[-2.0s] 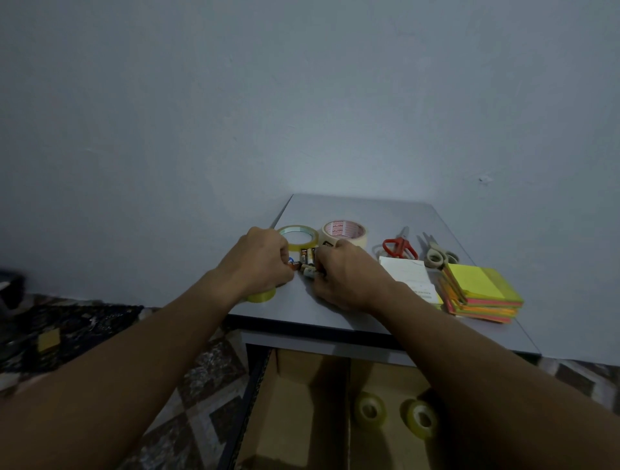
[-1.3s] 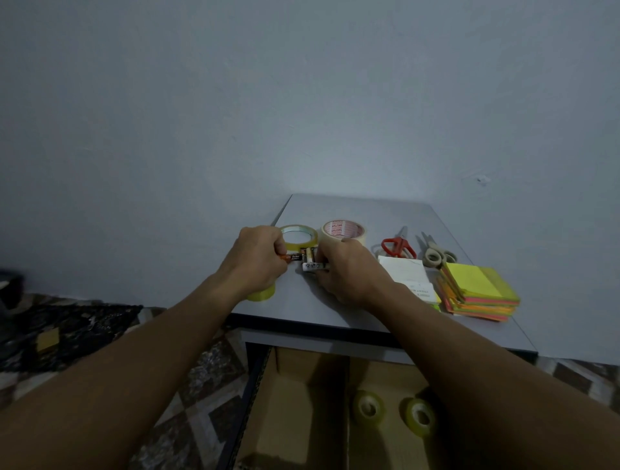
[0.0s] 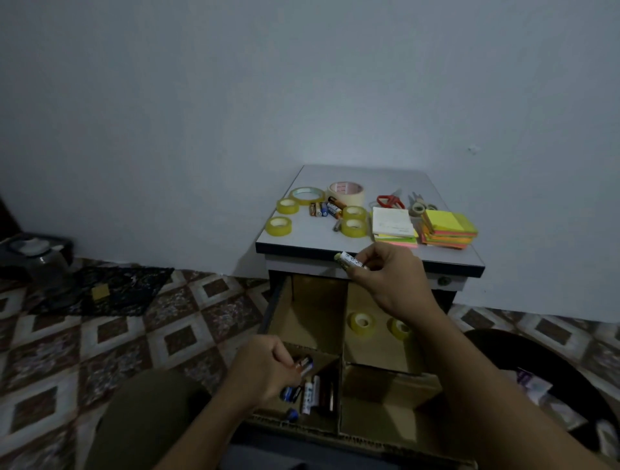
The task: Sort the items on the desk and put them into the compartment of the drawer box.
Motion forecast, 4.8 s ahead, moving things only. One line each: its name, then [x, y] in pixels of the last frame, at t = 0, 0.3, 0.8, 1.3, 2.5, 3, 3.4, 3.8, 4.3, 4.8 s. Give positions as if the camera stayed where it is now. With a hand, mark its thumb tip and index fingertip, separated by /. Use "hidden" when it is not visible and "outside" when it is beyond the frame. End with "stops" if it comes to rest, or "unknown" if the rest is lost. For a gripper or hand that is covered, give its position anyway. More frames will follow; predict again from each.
black and orange batteries: [303, 365] [312, 374] hidden hidden hidden hidden hidden hidden hidden hidden
white and olive batteries: [349, 261] [344, 265] [344, 278] [333, 307] hidden hidden hidden hidden hidden hidden
left hand: [298, 379]/[288, 373] [317, 395]/[302, 382] [322, 393]/[307, 386] [279, 310]/[278, 320] [275, 317]/[274, 319] [275, 317]/[273, 320] [274, 255]/[277, 261] [304, 204]/[308, 203] [312, 209]/[329, 202] [323, 218]/[328, 213]
right hand: [346, 263]/[355, 264] [343, 267]/[352, 267] [343, 283]/[350, 279] [338, 306]/[343, 310] [303, 385]/[295, 375] [308, 386]/[300, 372] [308, 303]/[303, 300] [350, 215]/[341, 217] [345, 217]/[335, 208] [349, 212]/[339, 207]

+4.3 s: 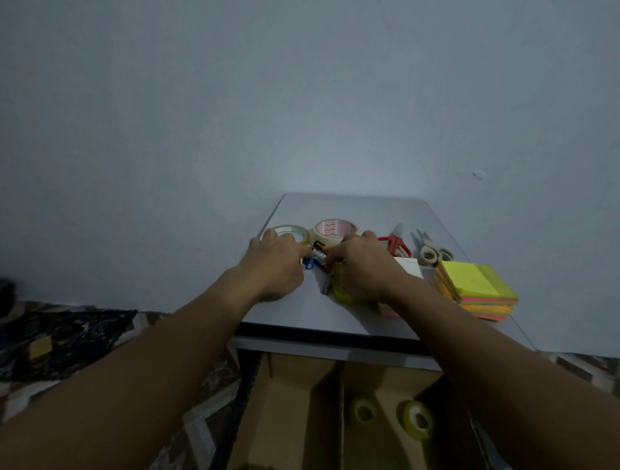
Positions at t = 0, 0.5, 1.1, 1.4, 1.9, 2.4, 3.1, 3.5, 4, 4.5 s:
slim copper and white batteries: hidden hidden [296, 292] [293, 299] [296, 305] [284, 315] [283, 320] [264, 336] outside hidden
blue and grey batteries: [308, 263] [310, 274] [311, 291] [311, 291] [320, 299] [308, 302] [321, 313] [326, 322] [356, 359] [359, 403]
left hand: [294, 262]/[315, 250] [307, 276]/[315, 266] [303, 289]/[305, 292] [303, 296]/[297, 300] [284, 319]/[295, 312] [273, 336]/[283, 328] [267, 335]/[281, 322] [254, 345]/[269, 336] outside outside
right hand: [337, 274]/[324, 259] [342, 268]/[329, 259] [332, 274]/[320, 265] [323, 288]/[313, 274] [309, 307]/[305, 293] [321, 320]/[313, 313] [329, 340]/[317, 320] [335, 335]/[324, 322] [362, 366]/[359, 354] [365, 408]/[361, 389]

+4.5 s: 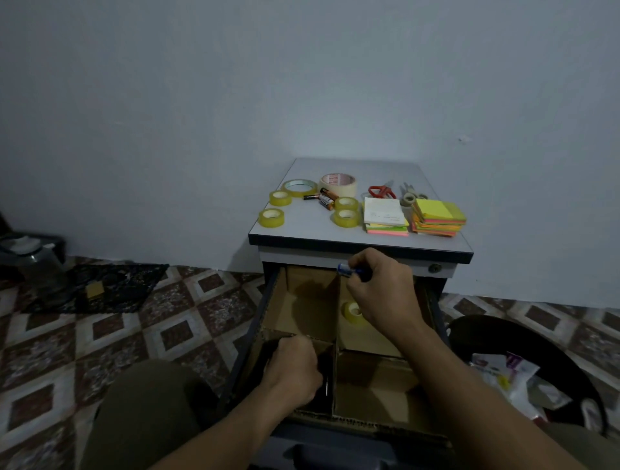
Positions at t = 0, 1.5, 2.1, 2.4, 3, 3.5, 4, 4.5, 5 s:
orange and white batteries: [326, 202] [326, 202] [326, 202] [326, 202] [326, 202] [326, 202] [293, 217] stops
left hand: [311, 371]/[310, 374] [256, 290]/[258, 289] [257, 291]/[259, 294] [255, 288]/[257, 290] [274, 209]/[277, 206] [276, 195]/[288, 197] [285, 205]/[294, 197] [290, 214]/[299, 195] [296, 218]/[303, 203]
right hand: [350, 273]/[348, 262] [302, 370]/[294, 361] [295, 375]/[297, 368] [294, 369]/[293, 365] [340, 211]/[335, 215] [333, 199]/[330, 196] [328, 203]/[316, 202] [316, 213]/[313, 211] [317, 208]/[319, 206]

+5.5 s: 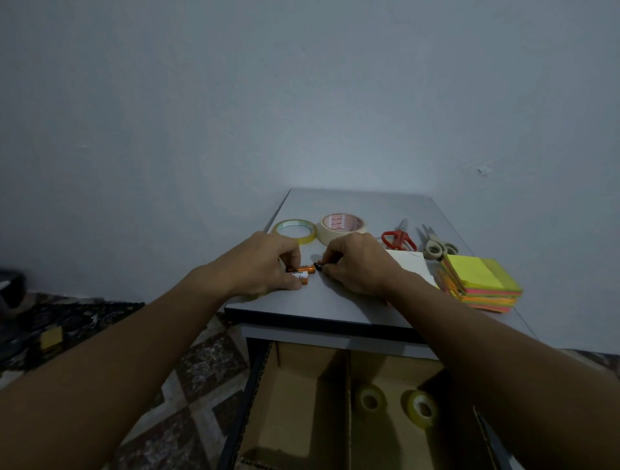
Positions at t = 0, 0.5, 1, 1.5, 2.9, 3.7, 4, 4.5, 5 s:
orange and white batteries: [300, 274] [308, 285] [316, 294] [319, 298] [312, 314] [287, 338] [279, 426] outside outside
slim black and orange batteries: [320, 266] [320, 265] [320, 265] [320, 266] [316, 268] [316, 271] [339, 301] [365, 353] [364, 381]
left hand: [304, 282]/[297, 268] [308, 291]/[311, 278] [307, 304]/[305, 304] [305, 311]/[312, 289] [285, 322]/[309, 289] [267, 351]/[282, 319] [257, 444]/[281, 408] outside outside
right hand: [325, 263]/[323, 262] [323, 260]/[324, 259] [324, 258]/[325, 260] [325, 258]/[325, 261] [321, 264]/[322, 259] [321, 268]/[320, 263] [345, 293]/[342, 285] [371, 337]/[367, 324] [362, 361]/[362, 347]

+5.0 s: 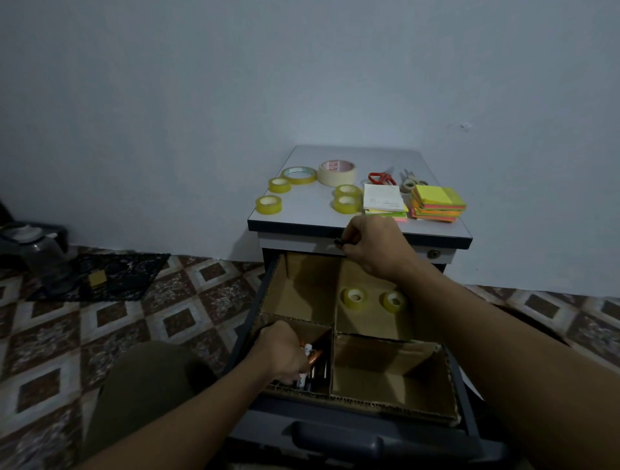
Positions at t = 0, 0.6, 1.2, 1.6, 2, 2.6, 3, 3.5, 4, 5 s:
slim black and orange batteries: [340, 242] [335, 265] [326, 283] [287, 341] hidden hidden hidden hidden hidden hidden
small yellow tape roll: [268, 204] [268, 204] [268, 204] [268, 204] [268, 204] [268, 204] [268, 204] [268, 204] [271, 199] [280, 178]
small yellow tape roll: [347, 204] [347, 204] [347, 204] [347, 204] [347, 204] [347, 204] [347, 204] [345, 202] [341, 199] [342, 182]
left hand: [307, 367]/[301, 366] [307, 365]/[291, 362] [271, 304]/[266, 319] [250, 288]/[252, 298] [253, 287]/[254, 299] [256, 288]/[253, 302] [260, 242]/[260, 244] [284, 212]/[266, 188] [283, 201]/[272, 187] [295, 182]/[281, 171]
right hand: [343, 245]/[344, 237] [344, 259]/[330, 262] [332, 276]/[318, 277] [292, 352]/[278, 335] [289, 357]/[286, 343] [288, 351]/[280, 333] [295, 275]/[292, 277] [337, 202]/[343, 193] [331, 203]/[340, 193] [334, 189]/[345, 174]

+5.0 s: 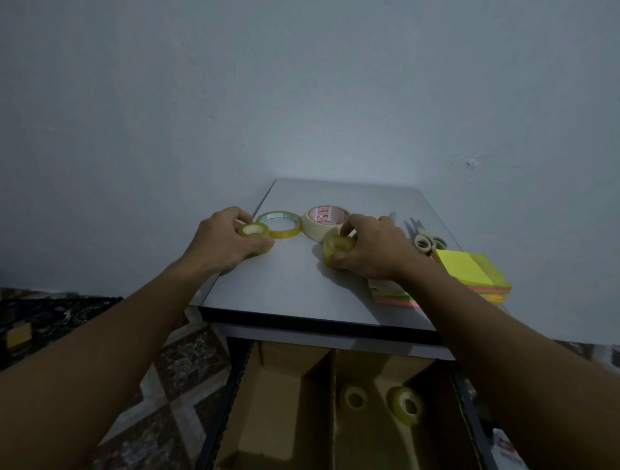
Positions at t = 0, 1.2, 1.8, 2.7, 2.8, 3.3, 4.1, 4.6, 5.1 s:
small yellow tape roll: [253, 232] [251, 246] [337, 347] [415, 395] [415, 394] [418, 399] stops
small yellow tape roll: [255, 243] [253, 258] [341, 365] hidden hidden hidden hidden hidden hidden
small yellow tape roll: [338, 243] [350, 249] [468, 334] [513, 396] [512, 395] [508, 404] [374, 389] [357, 386] [354, 390]
small yellow tape roll: [335, 257] [346, 263] [457, 352] [500, 408] [498, 407] [496, 417] [366, 403] hidden hidden
left hand: [274, 241]/[254, 225] [267, 260]/[260, 228] [361, 372]/[350, 319] [436, 408]/[432, 384] [436, 408]/[432, 384] [431, 419]/[421, 373] [282, 407]/[278, 374] [277, 396]/[280, 370] [278, 398]/[282, 376]
right hand: [327, 254]/[342, 230] [336, 266]/[349, 232] [449, 361]/[462, 311] [499, 418]/[514, 371] [498, 415]/[513, 370] [494, 425]/[508, 380] [369, 410]/[376, 364] [355, 407]/[358, 361] [346, 413]/[354, 365]

